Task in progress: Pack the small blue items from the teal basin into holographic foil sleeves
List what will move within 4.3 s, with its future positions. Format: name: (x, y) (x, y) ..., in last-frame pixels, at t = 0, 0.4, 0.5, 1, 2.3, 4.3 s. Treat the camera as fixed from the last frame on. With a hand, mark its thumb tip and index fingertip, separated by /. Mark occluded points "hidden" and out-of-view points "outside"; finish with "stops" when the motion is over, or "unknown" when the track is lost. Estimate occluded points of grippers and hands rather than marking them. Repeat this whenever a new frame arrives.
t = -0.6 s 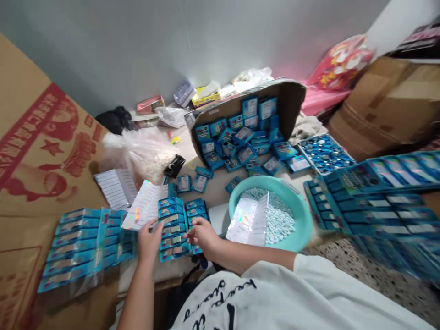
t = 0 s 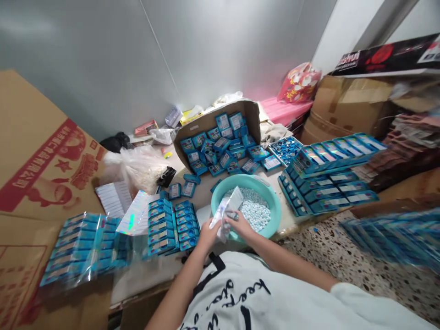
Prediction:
holographic sticker sheet with white backing: (228, 211) (224, 211) (219, 208) (241, 217) (223, 205) (239, 214)
left hand: (223, 218)/(222, 219) (218, 226)/(215, 218) (210, 227)/(210, 217) (206, 228)/(207, 212) (208, 224)/(200, 210) (175, 244)/(166, 242)
right hand: (227, 219)/(233, 212) (222, 219)/(228, 210) (221, 217)/(222, 212) (220, 233)/(222, 226) (216, 220)/(212, 220) (238, 218)/(243, 236)

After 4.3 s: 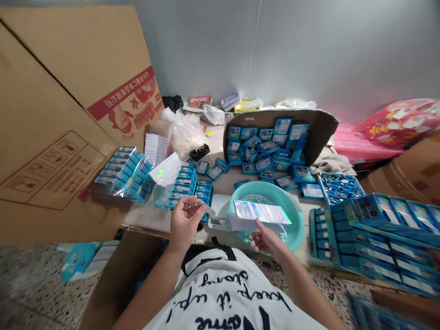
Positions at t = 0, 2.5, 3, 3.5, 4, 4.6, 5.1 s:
holographic sticker sheet with white backing: (258, 215) hidden hidden (248, 212) (250, 213) (240, 209) (272, 195)

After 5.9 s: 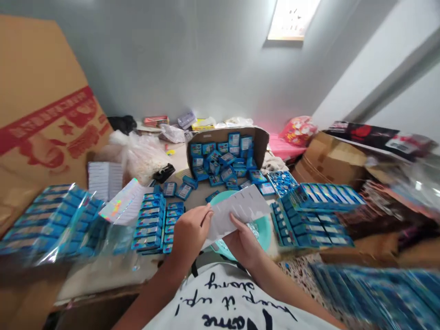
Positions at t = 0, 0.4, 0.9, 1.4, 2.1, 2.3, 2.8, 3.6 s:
small holographic sticker strip: hidden hidden (173, 268) (120, 246) (148, 213) (153, 208) (151, 211) (151, 204)
left hand: (211, 215)/(214, 205) (220, 242)/(215, 220) (156, 273)/(153, 273) (130, 242)/(118, 238) (137, 222)/(140, 208) (139, 219)/(140, 206) (154, 214)/(158, 212) (149, 200)/(145, 201)
right hand: (230, 214)/(220, 209) (225, 213)/(211, 213) unknown

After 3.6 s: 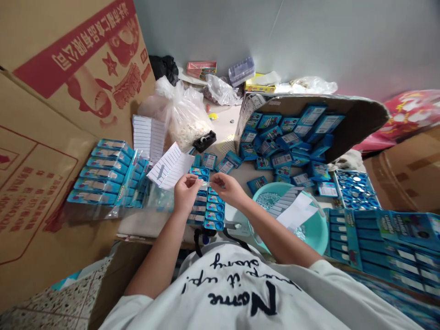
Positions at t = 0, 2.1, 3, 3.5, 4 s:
holographic sticker sheet with white backing: (293, 209) (325, 209) (377, 241) (369, 250) (362, 253)
left hand: (203, 180)/(197, 178) (373, 282)/(349, 230) (317, 255)/(321, 233) (327, 259)/(318, 240) (323, 254)/(311, 244)
right hand: (211, 184)/(211, 184) (335, 228)/(334, 222) (362, 259)/(330, 235) (356, 264)/(333, 243) (361, 269)/(328, 242)

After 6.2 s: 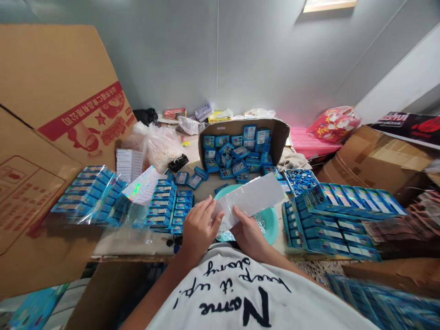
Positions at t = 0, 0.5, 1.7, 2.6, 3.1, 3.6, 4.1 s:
holographic sticker sheet with white backing: (247, 199) (248, 200) (242, 200) (259, 230) (264, 231) (259, 231) (236, 235)
left hand: (220, 215)/(218, 201) (221, 216)/(219, 202) (214, 209)/(210, 199) (215, 234)/(215, 228) (217, 229)/(221, 224) (214, 236)/(223, 225) (218, 251)/(222, 250)
right hand: (234, 206)/(230, 200) (235, 205)/(229, 202) (232, 207)/(226, 202) (225, 226)/(222, 234) (230, 226)/(227, 234) (227, 221)/(223, 232) (229, 216)/(228, 226)

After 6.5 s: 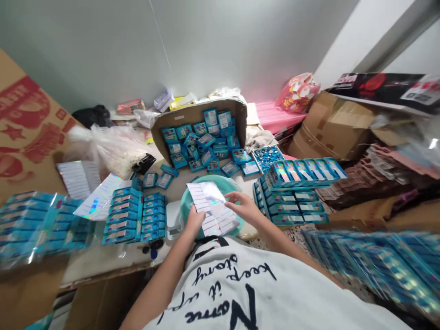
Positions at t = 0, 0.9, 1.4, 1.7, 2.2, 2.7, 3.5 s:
holographic sticker sheet with white backing: (212, 208) (175, 190) (176, 191) (179, 189) (175, 172) (142, 205) (153, 212)
right hand: (225, 203)/(225, 200) (183, 215)/(188, 211) (197, 208)/(208, 179) (202, 201)/(205, 185) (209, 191)/(214, 178) (185, 234)/(163, 229) (202, 221)/(208, 218)

